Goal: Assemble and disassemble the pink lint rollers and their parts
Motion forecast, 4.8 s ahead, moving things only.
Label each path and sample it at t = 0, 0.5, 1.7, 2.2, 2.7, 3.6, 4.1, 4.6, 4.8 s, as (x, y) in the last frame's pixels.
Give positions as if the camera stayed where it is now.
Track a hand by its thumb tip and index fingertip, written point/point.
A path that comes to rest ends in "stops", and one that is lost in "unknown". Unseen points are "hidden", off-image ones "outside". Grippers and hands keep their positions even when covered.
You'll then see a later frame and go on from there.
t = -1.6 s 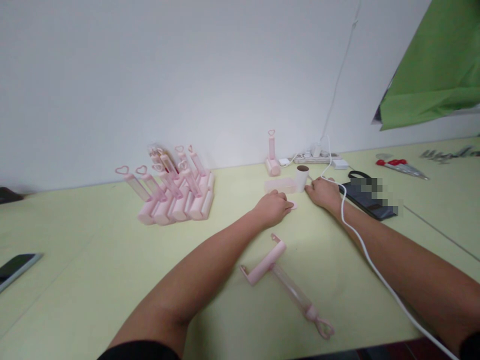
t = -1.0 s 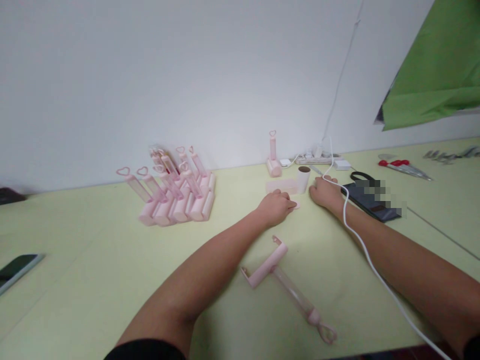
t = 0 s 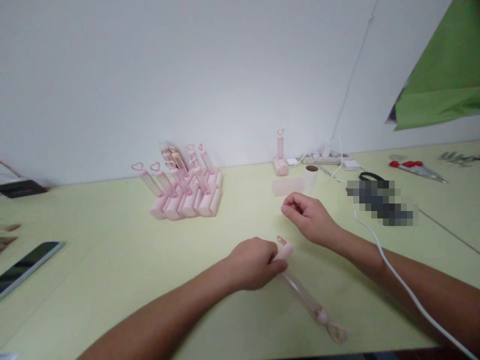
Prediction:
pink roller bracket: (282, 254) (244, 236) (260, 260) (262, 264) (255, 231) (252, 236) stops
clear handle tube: (301, 293) (265, 241) (278, 250) (284, 228) (289, 207) (274, 236) (272, 241) (271, 245) (270, 247)
pink heart-shaped handle cap: (332, 328) (287, 246) hidden hidden hidden (297, 239) (294, 257) (293, 261) (297, 237)
left hand: (285, 264)/(269, 268) (251, 231)/(244, 241) (266, 256)/(276, 249) (271, 266)/(275, 265) (255, 235)/(255, 237) (264, 242)/(265, 230) (283, 270)/(274, 267) (283, 274)/(280, 262) (278, 261)/(272, 239)
right hand: (283, 208)/(287, 214) (279, 251)/(279, 254) (283, 262)/(274, 259) (286, 260)/(277, 254) (296, 219)/(289, 208) (282, 249)/(285, 251) (276, 269)/(291, 282) (278, 276)/(295, 285) (284, 242)/(303, 257)

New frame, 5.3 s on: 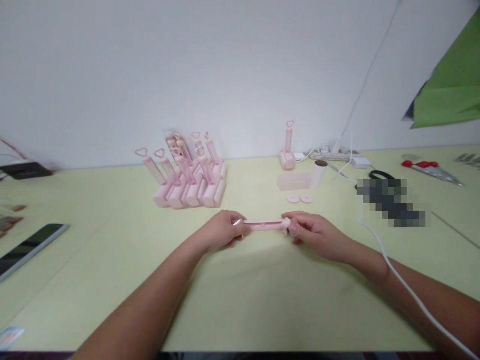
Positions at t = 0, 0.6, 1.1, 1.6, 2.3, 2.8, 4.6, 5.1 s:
pink roller bracket: (265, 226) (299, 186) (299, 188) stops
clear handle tube: (241, 223) (280, 187) (279, 184) (296, 185) (322, 180) (332, 178) (321, 180) (321, 180)
pink heart-shaped handle cap: (289, 226) (317, 186) (316, 190) (337, 182) (336, 175) (326, 190) stops
left hand: (253, 227)/(248, 230) (286, 194)/(286, 190) (288, 190)/(282, 182) (296, 169)/(291, 180) (311, 184)/(304, 186) (303, 196)/(301, 196) (270, 224)/(269, 227) (270, 224)/(269, 227)
right hand: (290, 226)/(297, 240) (316, 189)/(314, 198) (315, 191)/(313, 199) (332, 181)/(337, 187) (327, 180)/(325, 180) (335, 175)/(339, 170) (328, 189)/(337, 181) (331, 189)/(341, 180)

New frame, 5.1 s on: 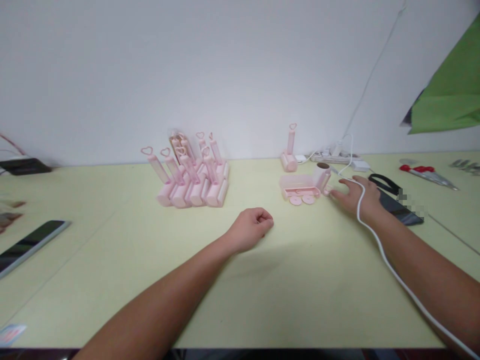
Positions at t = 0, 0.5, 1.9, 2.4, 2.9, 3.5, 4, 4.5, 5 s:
pink roller bracket: (216, 189) hidden (216, 180) (227, 190) (277, 211) (287, 226) (277, 226) (274, 228) (269, 239)
clear handle with heart cap: hidden (209, 166) (179, 168) (199, 175) (251, 199) (267, 220) (261, 226) (253, 235) (240, 247)
white lint paper roll: hidden hidden (228, 182) (238, 195) (288, 214) (299, 228) (287, 237) (282, 240) (284, 223)
translucent pink roller cover: hidden hidden (260, 170) (256, 183) (261, 183) stops
left hand: (274, 223)/(273, 226) (241, 192)/(240, 194) (192, 169)/(199, 171) (210, 175)/(217, 178) (228, 184)/(222, 175) (261, 226)/(268, 214) (289, 228)/(280, 225) (286, 233)/(274, 228) (281, 212)/(266, 224)
right hand: (332, 190)/(342, 182) (343, 176)/(334, 178) (262, 183)/(263, 169) (263, 188)/(253, 177) (282, 205)/(284, 195) (290, 216)/(290, 210) (272, 246)/(270, 225) (267, 253)/(270, 237) (278, 235)/(277, 212)

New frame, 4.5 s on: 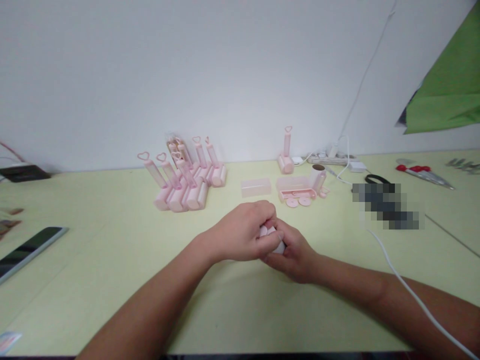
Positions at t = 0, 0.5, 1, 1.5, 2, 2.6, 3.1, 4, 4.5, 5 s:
pink roller bracket: (268, 232) (261, 243) (233, 231) (210, 222) stops
clear handle with heart cap: (246, 239) (232, 252) (204, 250) (187, 249) stops
white lint paper roll: (277, 243) (280, 227) (275, 220) (278, 225) (277, 226) (282, 213) (269, 219) (267, 215) (264, 211) (224, 180)
pink round end cap: hidden (280, 218) (268, 212) (264, 223) (263, 225) (259, 227) stops
pink round end cap: hidden hidden hidden hidden hidden hidden (284, 229) (283, 224) (283, 218) (255, 289)
left hand: (280, 236)/(268, 232) (275, 216)/(261, 227) (254, 228)/(246, 228) (265, 225)/(269, 217) (261, 229)/(268, 220) (256, 235)/(258, 233) (259, 205)/(257, 200) (256, 202)/(251, 204) (253, 199)/(248, 201) (232, 177)/(222, 168)
right hand: (262, 257)/(265, 240) (273, 239)/(273, 215) (269, 231)/(268, 209) (272, 238)/(268, 215) (272, 239)/(268, 218) (282, 224)/(280, 202) (280, 237)/(270, 211) (282, 225)/(273, 212) (284, 222)/(279, 210) (279, 229)/(267, 222)

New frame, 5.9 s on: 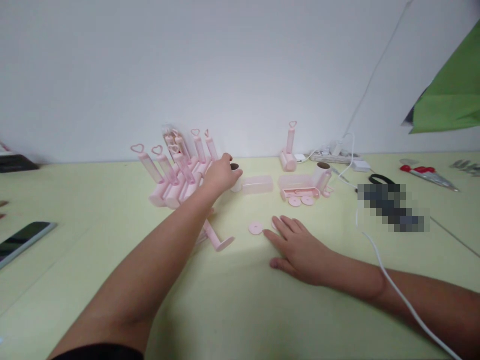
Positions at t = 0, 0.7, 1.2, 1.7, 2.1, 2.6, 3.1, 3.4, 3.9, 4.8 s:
pink round end cap: (255, 265) (273, 218) stops
left hand: (241, 171)/(232, 161) (273, 203)/(270, 184) (270, 203)/(268, 182) (282, 222)/(279, 201) (299, 244)/(281, 214) (287, 225)/(275, 199) (283, 224)/(277, 197) (291, 247)/(286, 208) (303, 296)/(304, 254) (288, 306)/(291, 265)
right hand: (272, 264)/(265, 234) (277, 199)/(283, 180) (278, 193)/(279, 177) (286, 199)/(289, 178) (288, 226)/(290, 203) (284, 215)/(285, 195) (325, 184)/(337, 163) (317, 168)/(330, 156) (316, 162)/(321, 157) (322, 175)/(324, 172)

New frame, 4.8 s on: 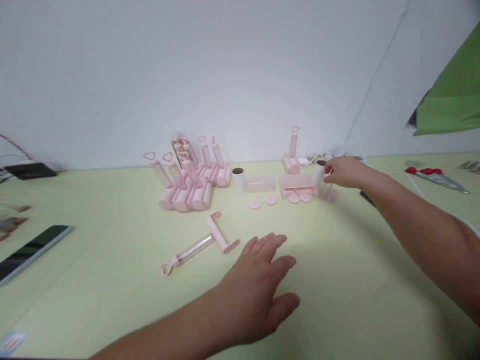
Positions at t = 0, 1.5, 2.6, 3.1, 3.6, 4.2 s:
pink roller bracket: (219, 234) (281, 231) (277, 202) (258, 191) (261, 197) (264, 194)
clear handle with heart cap: (192, 251) (261, 227) (258, 238) (259, 234) (264, 223) (267, 222)
left hand: (296, 305)/(298, 266) (270, 241)/(262, 229) (264, 239)/(253, 244) (270, 241)/(257, 226) (275, 230)/(259, 210) (279, 230)/(266, 208)
right hand: (327, 178)/(328, 175) (276, 229)/(262, 225) (276, 205)/(276, 210) (262, 188)/(264, 189) (264, 191)/(267, 192) (265, 211)/(270, 219)

